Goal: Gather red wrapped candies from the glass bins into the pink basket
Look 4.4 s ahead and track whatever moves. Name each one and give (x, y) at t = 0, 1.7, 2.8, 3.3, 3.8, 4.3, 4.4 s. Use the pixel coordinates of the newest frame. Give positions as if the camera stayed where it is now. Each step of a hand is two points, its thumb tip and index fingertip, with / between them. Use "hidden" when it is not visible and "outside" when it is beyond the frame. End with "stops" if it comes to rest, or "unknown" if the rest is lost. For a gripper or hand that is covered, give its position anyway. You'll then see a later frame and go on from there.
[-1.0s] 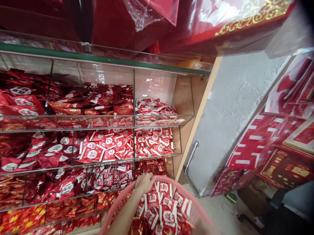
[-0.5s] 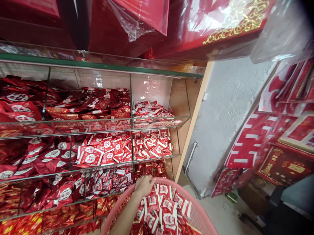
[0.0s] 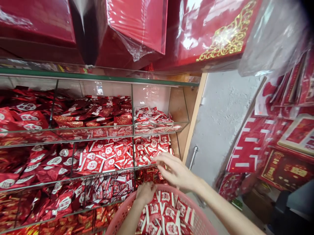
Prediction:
pink plastic basket: hidden (160, 206) (163, 228) outside stops
handful of red and white candies: hidden hidden (159, 159) (179, 202) outside hidden hidden

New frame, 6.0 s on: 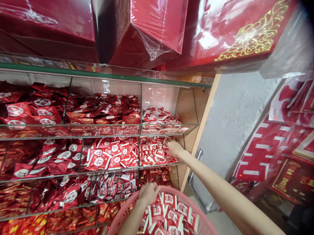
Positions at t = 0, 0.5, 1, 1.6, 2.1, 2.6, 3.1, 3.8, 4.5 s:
pink plastic basket: (163, 217) (162, 218) (165, 224) outside (162, 232) (163, 233) (163, 222) stops
handful of red and white candies: hidden (162, 150) (163, 147) (165, 211) hidden hidden hidden hidden hidden
right hand: (167, 150)/(164, 143) (166, 157)/(158, 149) (160, 152)/(161, 147) (169, 229)/(168, 215) (165, 226)/(166, 209) (165, 221)/(166, 202) (163, 165)/(170, 170) (166, 150)/(166, 142) (168, 143)/(171, 145)

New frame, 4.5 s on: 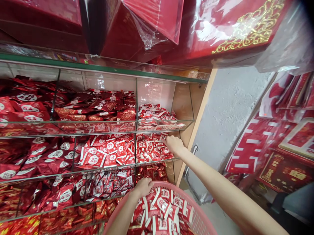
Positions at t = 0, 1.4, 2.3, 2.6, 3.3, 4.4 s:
pink plastic basket: (160, 215) (160, 214) (163, 233) (163, 232) (161, 223) (159, 198)
handful of red and white candies: hidden (159, 148) (180, 198) (179, 198) (165, 192) hidden
right hand: (164, 140)/(168, 142) (155, 158)/(157, 150) (179, 210)/(178, 196) (178, 208)/(177, 196) (162, 199)/(161, 189) (144, 137)/(147, 133)

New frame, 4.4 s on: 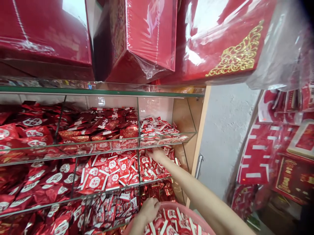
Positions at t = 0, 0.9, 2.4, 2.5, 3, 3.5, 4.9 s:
pink plastic basket: (169, 224) (167, 231) outside outside outside outside outside
handful of red and white candies: (151, 154) (153, 157) (176, 224) hidden hidden hidden hidden
right hand: (147, 151)/(150, 147) (151, 156)/(150, 154) (175, 234)/(170, 214) outside/(165, 225) outside outside (163, 166)/(166, 163)

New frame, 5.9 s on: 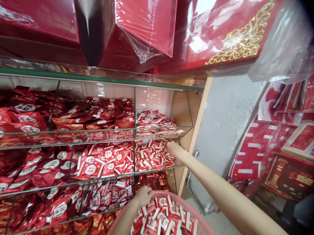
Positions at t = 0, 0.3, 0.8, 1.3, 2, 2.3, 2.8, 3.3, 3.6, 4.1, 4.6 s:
handful of red and white candies: hidden hidden hidden hidden hidden hidden (160, 150) (156, 150) (145, 156) (140, 155) (144, 151)

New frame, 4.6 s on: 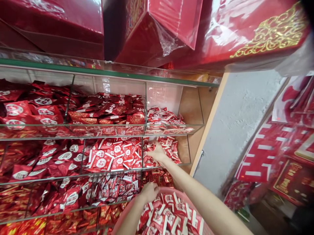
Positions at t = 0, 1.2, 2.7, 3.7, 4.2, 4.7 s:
pink plastic basket: (166, 217) outside (166, 232) (165, 221) (164, 218) (165, 213)
handful of red and white candies: (151, 148) (177, 202) hidden hidden hidden hidden
right hand: (147, 153)/(149, 143) (173, 204)/(173, 187) outside outside/(186, 220) outside/(186, 216) unknown

